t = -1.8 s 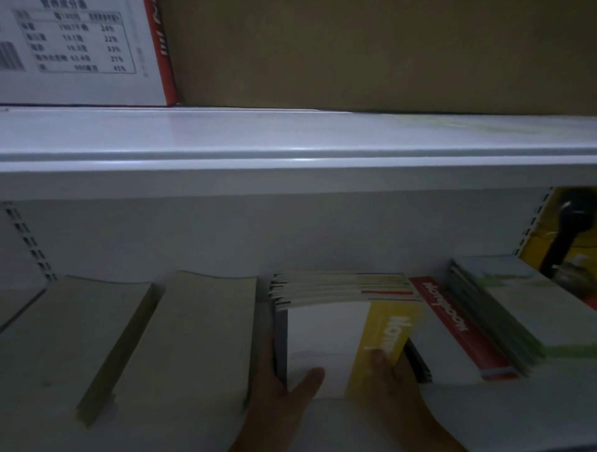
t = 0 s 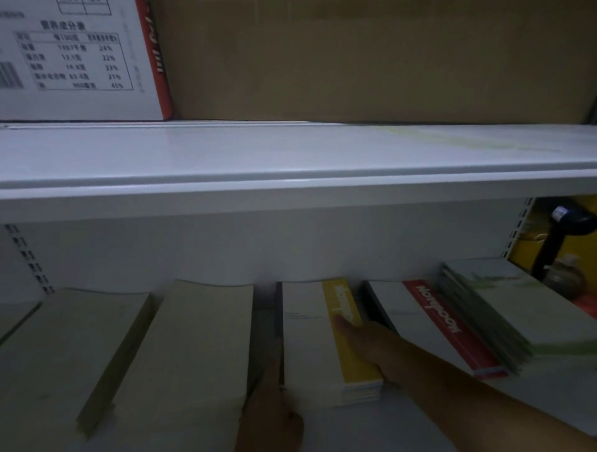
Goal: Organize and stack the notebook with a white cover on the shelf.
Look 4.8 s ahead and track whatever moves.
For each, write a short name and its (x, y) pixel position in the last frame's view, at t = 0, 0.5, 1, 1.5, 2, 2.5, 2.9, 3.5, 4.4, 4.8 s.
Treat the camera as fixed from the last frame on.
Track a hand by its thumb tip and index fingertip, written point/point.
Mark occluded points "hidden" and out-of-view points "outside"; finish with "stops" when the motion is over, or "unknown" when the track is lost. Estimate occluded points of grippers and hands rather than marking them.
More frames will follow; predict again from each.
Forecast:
stack of white notebooks with red stripe: (429, 322) (429, 322) (429, 322) (432, 323) (414, 326) (423, 320) (446, 344) (470, 358) (480, 364) (488, 370)

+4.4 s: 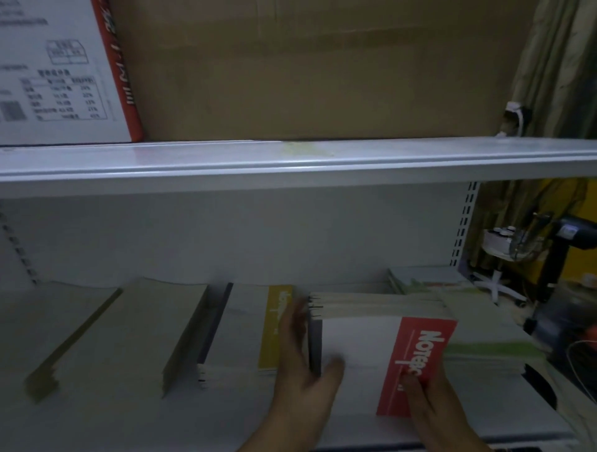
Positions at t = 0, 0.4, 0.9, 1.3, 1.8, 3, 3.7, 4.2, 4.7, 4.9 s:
stack of white notebooks with red stripe: (375, 356) (376, 360) (351, 329) (333, 329) (335, 332) (328, 331) stops
stack of white notebooks with green landscape cover: (471, 315) (471, 315) (471, 315) (471, 315) (471, 315) (471, 315) (471, 315) (471, 315) (471, 315) (454, 318)
left hand: (348, 367)/(315, 297) (342, 327)/(344, 303) (237, 316)/(231, 300) (232, 325)/(226, 328) (230, 318)/(222, 324) (236, 317)/(234, 327) unknown
right hand: (400, 371)/(406, 328) (400, 371)/(406, 330) (373, 303)/(368, 305) (351, 306)/(351, 323) (355, 336)/(350, 325) (339, 386)/(344, 308) (354, 324)/(347, 318) (345, 322)/(354, 307) (471, 274)/(472, 269) (471, 292)/(486, 308)

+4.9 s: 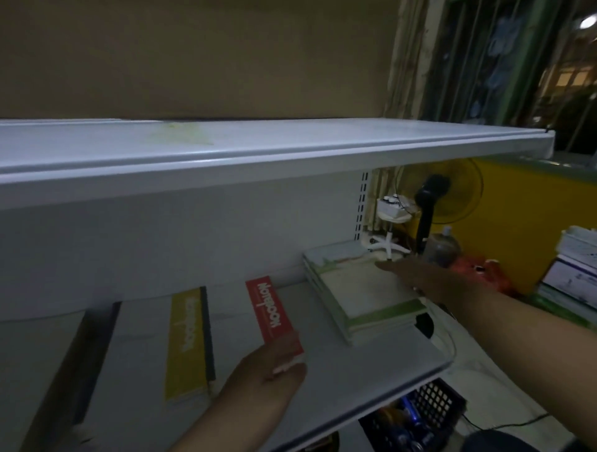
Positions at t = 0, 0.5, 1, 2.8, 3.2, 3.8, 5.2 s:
left hand: (312, 359)/(309, 331) (351, 284)/(354, 288) (375, 290)/(349, 278) unknown
right hand: (373, 263)/(385, 274) (367, 269)/(371, 283) (390, 286)/(388, 269) unknown

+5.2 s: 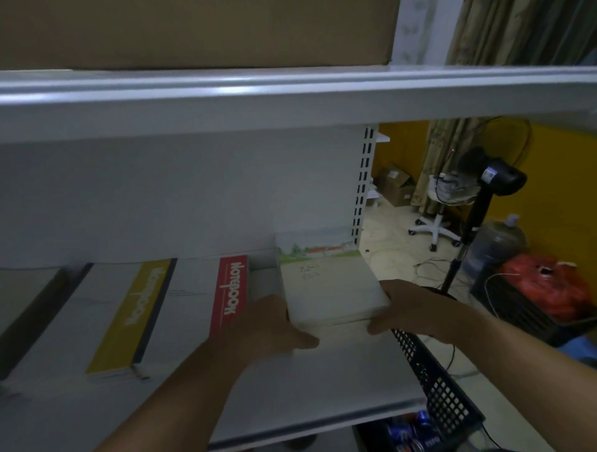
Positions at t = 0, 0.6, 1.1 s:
left hand: (320, 337)/(306, 331) (292, 264)/(310, 282) (291, 252)/(301, 263)
right hand: (363, 329)/(358, 311) (363, 276)/(352, 289) (353, 250)/(344, 261)

